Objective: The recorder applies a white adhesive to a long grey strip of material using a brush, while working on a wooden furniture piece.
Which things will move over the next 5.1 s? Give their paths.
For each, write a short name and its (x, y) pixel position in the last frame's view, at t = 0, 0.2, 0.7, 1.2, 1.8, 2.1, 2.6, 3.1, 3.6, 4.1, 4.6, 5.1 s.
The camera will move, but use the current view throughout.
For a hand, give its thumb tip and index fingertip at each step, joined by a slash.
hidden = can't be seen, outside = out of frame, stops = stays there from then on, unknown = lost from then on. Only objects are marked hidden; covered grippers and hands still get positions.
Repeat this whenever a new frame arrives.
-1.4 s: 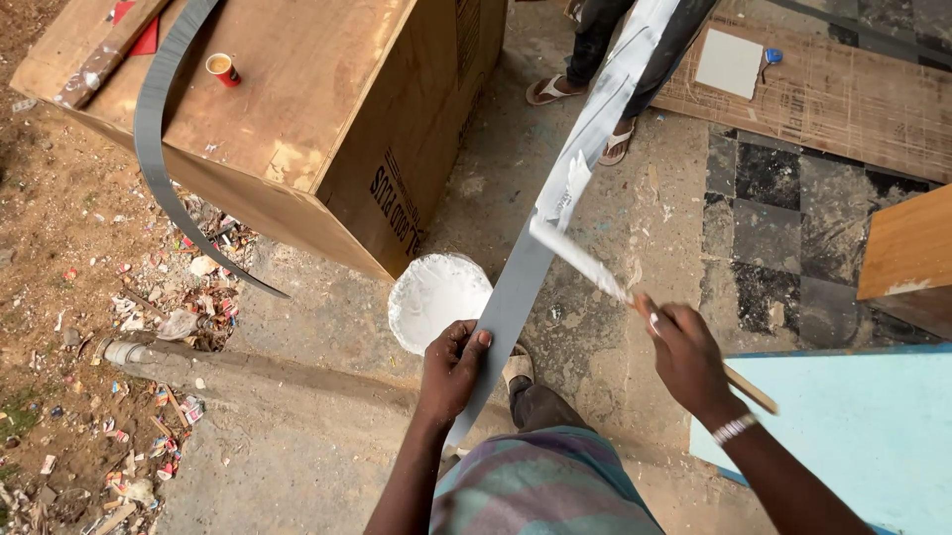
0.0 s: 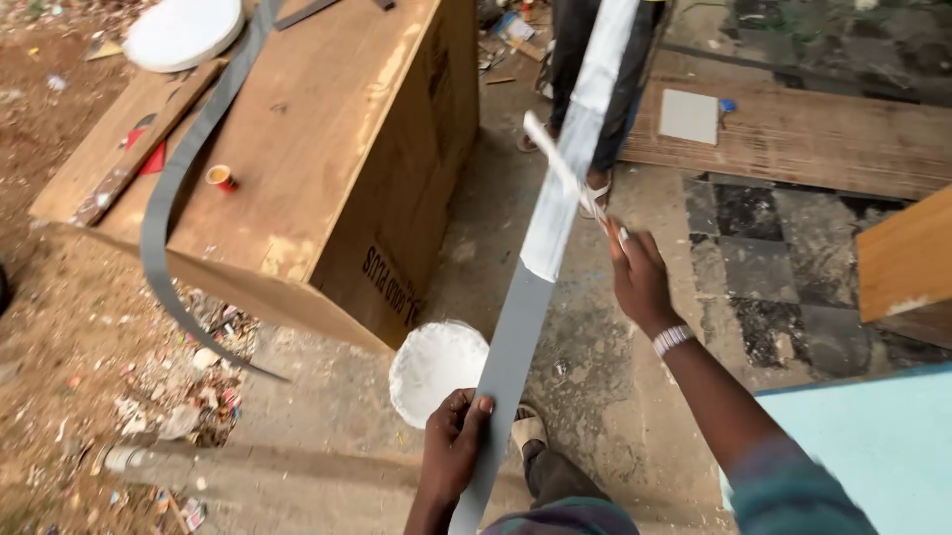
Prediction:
long grey strip coated with white glue: (541, 267) (536, 270) (538, 281) (552, 298) (543, 313) (533, 314) (539, 308) (537, 325) (508, 317) (552, 327) (501, 349) (461, 362)
wooden glue stick with white tip: (602, 220) (603, 204) (625, 280) (658, 242) (604, 296) (618, 363) (661, 291) (614, 348) (625, 388) (549, 406) (500, 344) (493, 368)
left hand: (487, 397)/(493, 402) (490, 392)/(499, 392) (493, 402)/(494, 403) (485, 429)/(485, 437) (485, 426)/(487, 428) (484, 416)/(485, 421) (477, 416)/(482, 424) (482, 419)/(482, 424) (452, 408)/(456, 406) (498, 430)/(497, 429) (461, 442)/(458, 445) (447, 408)/(449, 403)
right hand: (613, 246)/(612, 230) (614, 230)/(608, 199) (648, 302)/(637, 298) (664, 255)/(656, 238) (616, 322)/(613, 312) (634, 393)/(623, 358) (670, 314)/(659, 285) (625, 372)/(616, 350) (639, 409)/(629, 384) (593, 403)/(587, 395) (495, 346)/(494, 346) (486, 369)/(495, 368)

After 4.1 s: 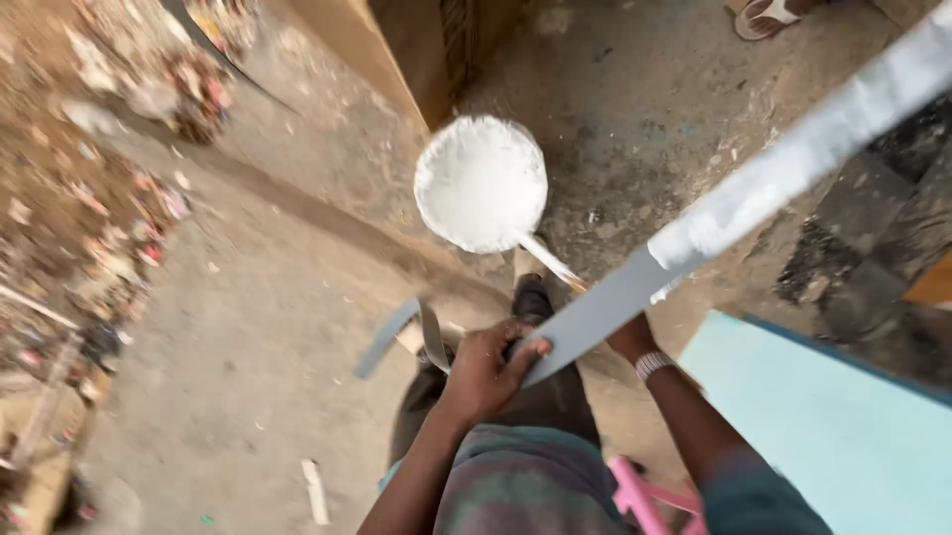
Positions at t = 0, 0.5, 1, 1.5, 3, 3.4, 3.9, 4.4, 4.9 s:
long grey strip coated with white glue: (669, 253) (596, 253) (543, 250) (607, 253) (641, 171) (660, 179) (649, 185) (650, 190) (657, 207)
wooden glue stick with white tip: (580, 287) (559, 198) (538, 219) (561, 277) (770, 265) (767, 216) (734, 300) (695, 312) (874, 213)
left hand: (545, 333)/(541, 325) (501, 330)/(493, 324) (502, 293)/(505, 284) (517, 342)/(508, 327) (516, 294)/(507, 294) (522, 302)/(514, 303) (525, 301)/(516, 303) (528, 307)/(522, 307) (529, 315)/(520, 311)
right hand: (627, 307)/(624, 295) (553, 198)/(552, 196) (531, 217)/(540, 220) (580, 321)/(581, 312) (757, 293)/(781, 255) (754, 239)/(787, 202) (724, 329)/(734, 296) (705, 332)/(686, 317) (863, 233)/(887, 199)

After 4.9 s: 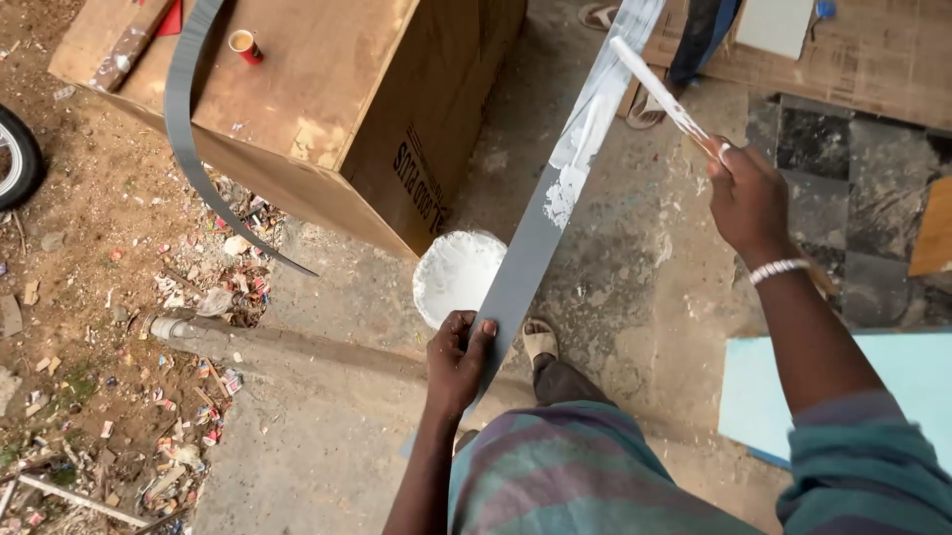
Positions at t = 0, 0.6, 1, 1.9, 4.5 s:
long grey strip coated with white glue: (553, 201) (544, 210) (546, 213) (542, 215) (512, 218)
wooden glue stick with white tip: (711, 149) (630, 232) (682, 298) (623, 219) (644, 127)
right hand: (713, 165)/(714, 137) (636, 253)/(633, 232) (692, 318)/(682, 295) (624, 239)/(618, 210) (656, 137)/(654, 139)

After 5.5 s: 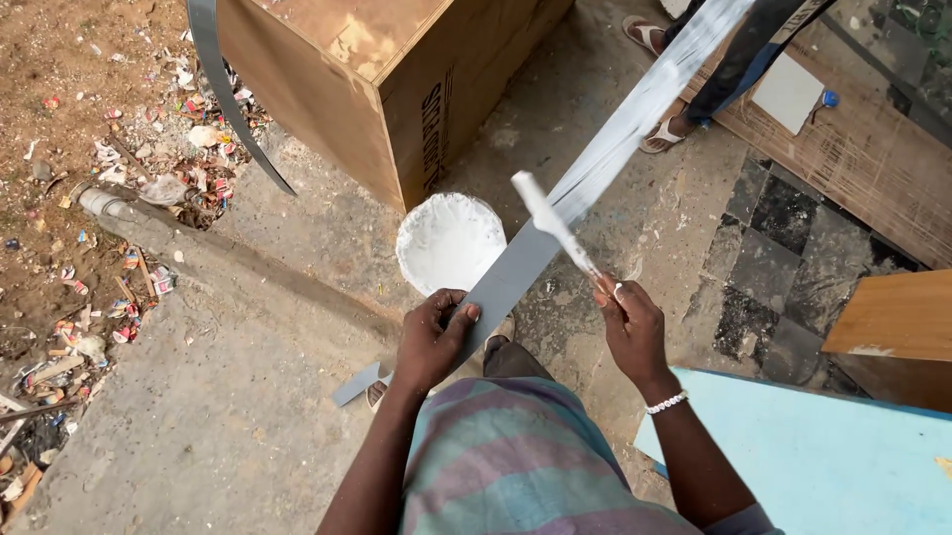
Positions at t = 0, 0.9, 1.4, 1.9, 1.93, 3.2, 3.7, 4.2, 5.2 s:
long grey strip coated with white glue: (558, 215) (555, 217) (553, 219) (545, 225) (544, 223) (545, 248) (527, 258) (481, 303) (283, 296)
wooden glue stick with white tip: (599, 282) (671, 233) (580, 283) (612, 335) (617, 331) (596, 318) (623, 278) (517, 259) (364, 232)
left hand: (474, 309)/(471, 306) (465, 312)/(459, 304) (460, 312)/(455, 306) (476, 300)/(462, 303) (480, 301)/(461, 306) (480, 311)/(473, 317) (479, 314)/(486, 316) (444, 358)/(431, 345) (243, 374)/(242, 371)
right hand: (604, 296)/(605, 274) (669, 254)/(670, 228) (586, 299)/(581, 280) (616, 342)/(617, 322) (621, 344)/(623, 326) (600, 329)/(593, 311) (584, 231)/(560, 221) (308, 228)/(293, 220) (351, 232)/(350, 228)

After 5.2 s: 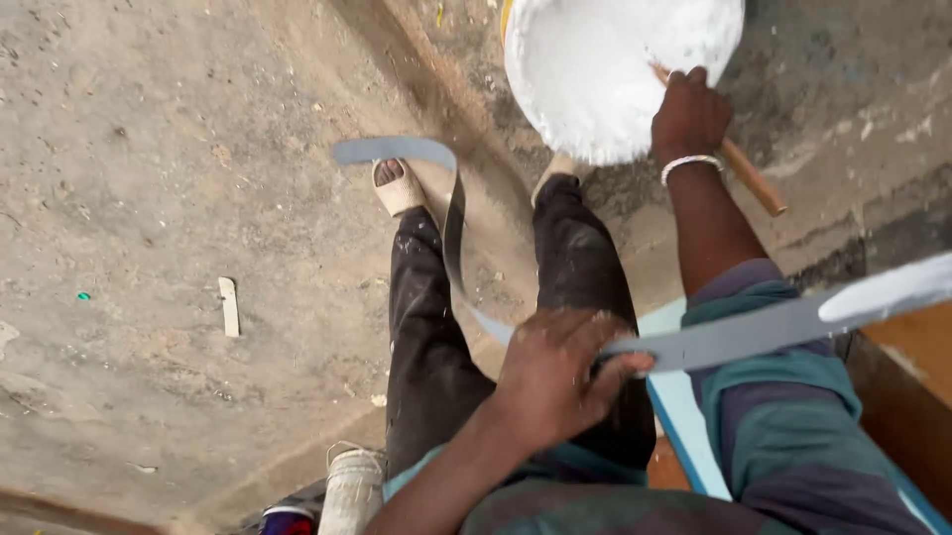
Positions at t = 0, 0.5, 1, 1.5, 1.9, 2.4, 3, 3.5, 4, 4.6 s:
long grey strip coated with white glue: (781, 322) (895, 422) (923, 405) (846, 521) outside (884, 445) (933, 410) outside (945, 503) (932, 494)
wooden glue stick with white tip: (689, 107) (686, 260) (709, 336) (665, 302) (702, 322) (677, 347) (758, 507) (937, 495) outside outside
left hand: (648, 366)/(624, 340) (705, 442)/(675, 411) (648, 437)/(622, 401) (631, 505)/(608, 439) (661, 516)/(633, 457) (643, 438)/(618, 392) (656, 418)/(623, 393) (673, 521)/(646, 486) (674, 517)/(648, 482) (649, 523)/(630, 485)
right hand: (674, 97)/(674, 87) (676, 279)/(695, 260) (711, 350)/(712, 344) (664, 316)/(663, 309) (693, 349)/(711, 332) (672, 370)/(673, 353) (775, 529)/(736, 501) (902, 511)/(938, 488) outside outside

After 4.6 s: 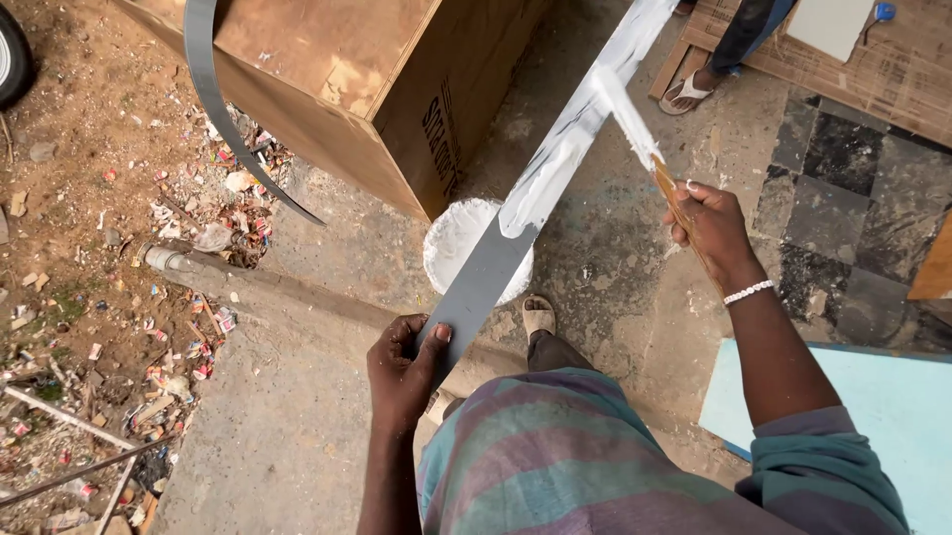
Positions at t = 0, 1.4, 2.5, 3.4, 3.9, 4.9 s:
long grey strip coated with white glue: (521, 215) (509, 217) (512, 237) (519, 222) (505, 234) (515, 231)
wooden glue stick with white tip: (665, 181) (595, 260) (586, 299) (643, 264) (582, 278) (651, 253)
right hand: (682, 191)/(670, 186) (599, 276)/(597, 252) (589, 307)/(578, 287) (647, 282)/(638, 260) (588, 290)/(579, 269) (652, 273)/(651, 255)

